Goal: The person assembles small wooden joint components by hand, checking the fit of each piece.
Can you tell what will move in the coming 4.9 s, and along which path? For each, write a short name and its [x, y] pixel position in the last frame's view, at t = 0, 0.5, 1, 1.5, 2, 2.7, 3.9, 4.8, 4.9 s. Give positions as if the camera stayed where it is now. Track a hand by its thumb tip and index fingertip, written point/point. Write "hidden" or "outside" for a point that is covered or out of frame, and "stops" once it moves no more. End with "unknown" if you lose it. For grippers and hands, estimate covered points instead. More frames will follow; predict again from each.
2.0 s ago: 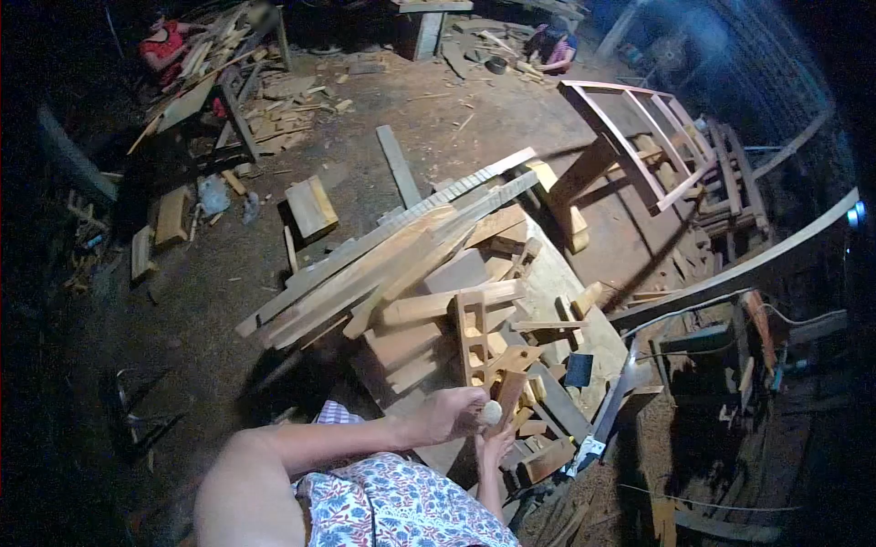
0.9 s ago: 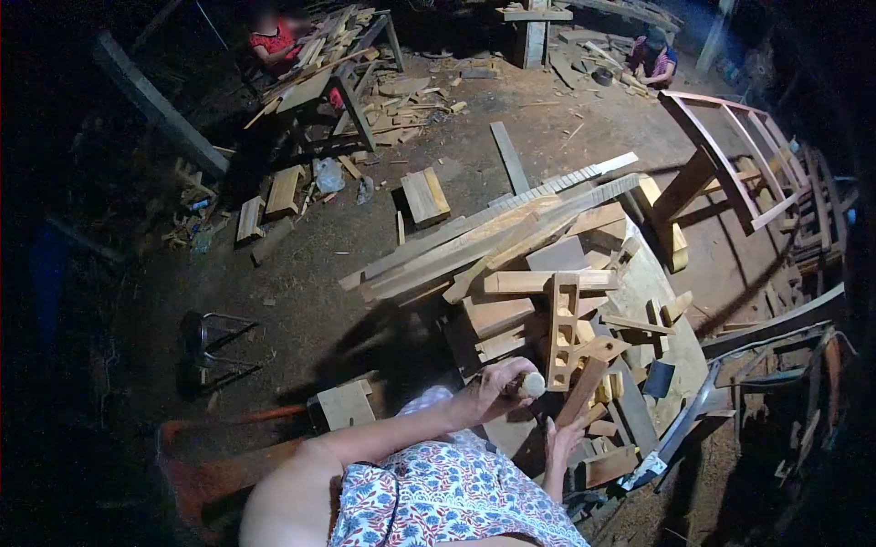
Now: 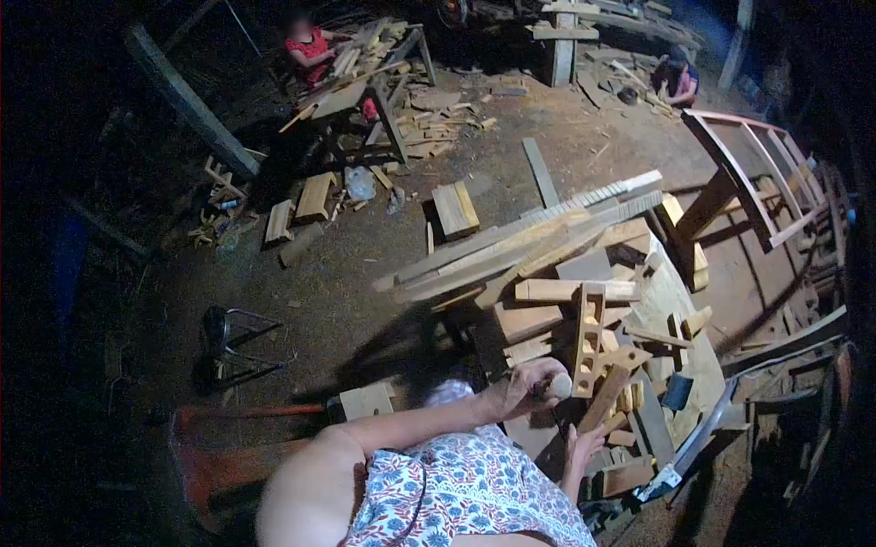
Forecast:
chisel with round wooden handle: [554, 388] [550, 387] [559, 399] [558, 403] [542, 392] [525, 394] [463, 354] [569, 334] [569, 345]
left hand: [556, 401]/[562, 379] [551, 400]/[558, 375] [558, 413]/[568, 389] [558, 418]/[569, 395] [555, 403]/[555, 389] [545, 400]/[546, 389] [487, 358]/[487, 345] [569, 346]/[579, 325] [570, 357]/[578, 338]
right hand: [568, 430]/[605, 428] [570, 426]/[606, 424] [569, 429]/[605, 427] [567, 430]/[604, 427] [621, 431]/[637, 421] unknown

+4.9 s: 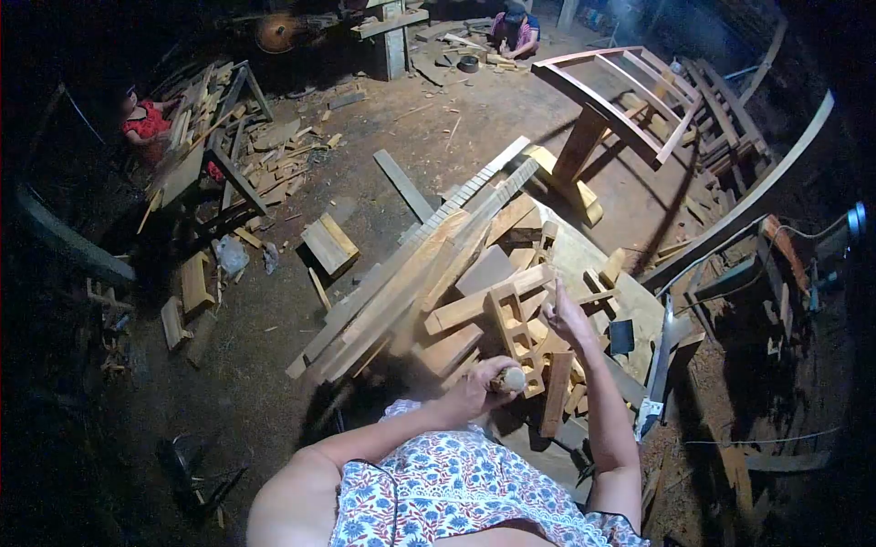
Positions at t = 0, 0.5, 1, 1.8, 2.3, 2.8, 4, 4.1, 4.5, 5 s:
chisel with round wooden handle: [508, 380] [504, 384] [506, 391] [505, 401] [513, 388] [503, 366] [546, 317] [553, 319] [552, 326] [556, 329]
left hand: [514, 391]/[515, 371] [510, 397]/[515, 376] [512, 392]/[510, 377] [514, 409]/[512, 393] [508, 395]/[520, 383] [528, 367]/[523, 362] [564, 324]/[555, 313] [567, 329]/[558, 316] [564, 326]/[553, 323] [567, 334]/[557, 324]
right hand: [546, 302]/[561, 278] [643, 202]/[636, 221] [690, 145]/[690, 135] [517, 429]/[520, 411] [544, 424]/[553, 413] [539, 421]/[568, 407] [545, 419]/[576, 397] stops

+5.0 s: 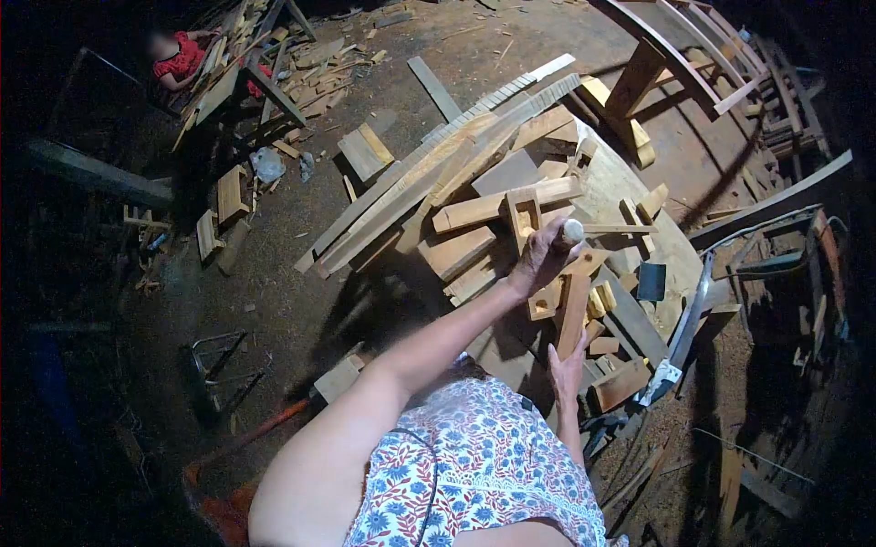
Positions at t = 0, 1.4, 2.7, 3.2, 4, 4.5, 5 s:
chisel with round wooden handle: [568, 237] [583, 265] hidden hidden [500, 285] [514, 251] [533, 184]
long reddish-brown wooden block: [572, 316] [623, 299] [568, 313] [585, 327] [621, 368] [609, 358] [589, 324]
left hand: [580, 245]/[571, 232] [585, 283]/[595, 258] [546, 275]/[559, 259] [536, 287]/[563, 262] [517, 290]/[518, 267] [518, 261]/[526, 234] [537, 205]/[537, 188]
right hand: [550, 350]/[587, 328] [578, 356]/[623, 319] [554, 373]/[592, 329] [552, 385]/[593, 346] [584, 407]/[631, 384] [576, 400]/[623, 372] [548, 368]/[604, 348]

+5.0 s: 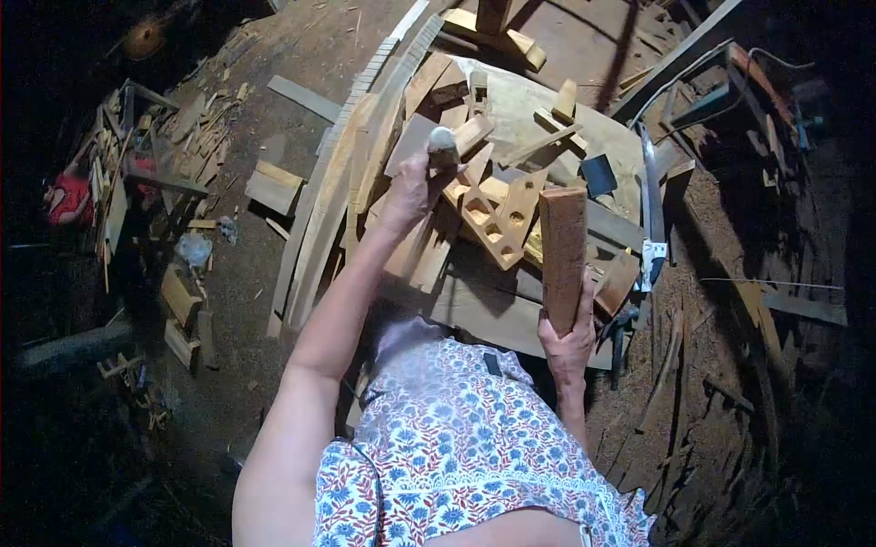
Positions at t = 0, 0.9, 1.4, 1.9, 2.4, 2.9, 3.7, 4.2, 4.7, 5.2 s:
chisel with round wooden handle: [442, 150] [488, 166] [471, 206] [457, 241] [432, 208] [448, 204] [446, 203] [453, 191] [446, 190] [455, 194]
long reddish-brown wooden block: [563, 260] [569, 256] [512, 213] [582, 252] [565, 274] [541, 254] [512, 244] [518, 251] [512, 230] [508, 235]
left hand: [456, 169]/[448, 152] [472, 187]/[485, 159] [485, 189]/[493, 161] [453, 250]/[468, 230] [436, 216]/[444, 188] [444, 224]/[456, 179] [438, 217]/[451, 180] [444, 210]/[454, 174] [448, 203]/[448, 176] [445, 211]/[453, 175]
right hand: [543, 316]/[588, 275] [506, 299]/[569, 271] [504, 282]/[545, 231] [536, 304]/[587, 273] [529, 321]/[581, 294] [513, 305]/[562, 271] [493, 300]/[536, 257] [488, 305]/[537, 267] [491, 287]/[534, 245] [490, 288]/[532, 245]

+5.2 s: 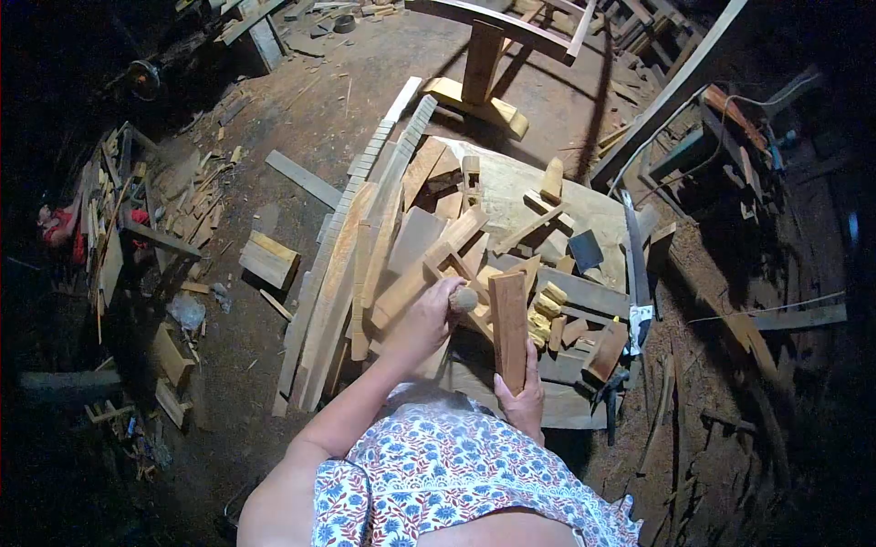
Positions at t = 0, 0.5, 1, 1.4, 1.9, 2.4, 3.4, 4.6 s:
chisel with round wooden handle: [461, 299] [459, 301] [453, 305] [461, 302] [471, 302] [474, 260] [440, 318] [502, 302]
long reddish-brown wooden block: [509, 332] [521, 327] [642, 275] [557, 268] [503, 323] [526, 308] [578, 343] [534, 342]
left hand: [452, 314]/[460, 283] [457, 313]/[461, 285] [446, 317]/[456, 286] [449, 314]/[459, 284] [454, 318]/[469, 284] [467, 280]/[468, 256] [445, 335]/[449, 310] [490, 313]/[496, 284]
right hand: [495, 380]/[531, 340] [501, 377]/[541, 339] [624, 294]/[661, 278] [548, 322]/[582, 280] [491, 369]/[525, 331] [510, 359]/[552, 319] [548, 385]/[591, 358] [500, 393]/[551, 358]

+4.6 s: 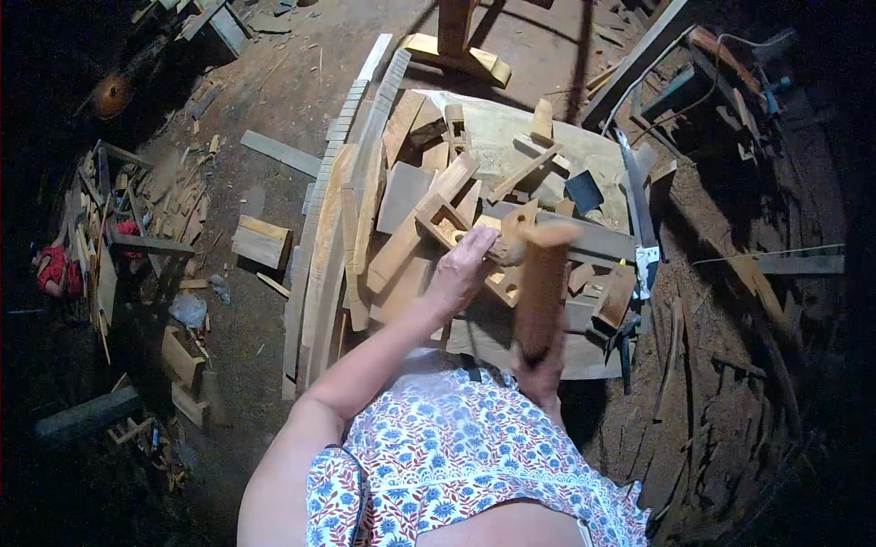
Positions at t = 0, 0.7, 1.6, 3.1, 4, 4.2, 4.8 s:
chisel with round wooden handle: [501, 252] hidden [462, 244] hidden [494, 255] [500, 239] [476, 262]
long reddish-brown wooden block: [541, 293] [524, 300] [554, 307] [524, 290] [597, 293] [583, 287] [538, 274]
left hand: [490, 265]/[493, 232] [481, 269]/[496, 239] [461, 259]/[460, 229] [479, 268]/[483, 243] [494, 263]/[491, 241] [498, 252]/[493, 228] [487, 255]/[486, 226]
right hand: [510, 351]/[560, 309] [507, 356]/[547, 312] [531, 357]/[575, 320] [548, 340]/[561, 291] [587, 343]/[619, 304] [581, 344]/[613, 298] [553, 332]/[577, 278]

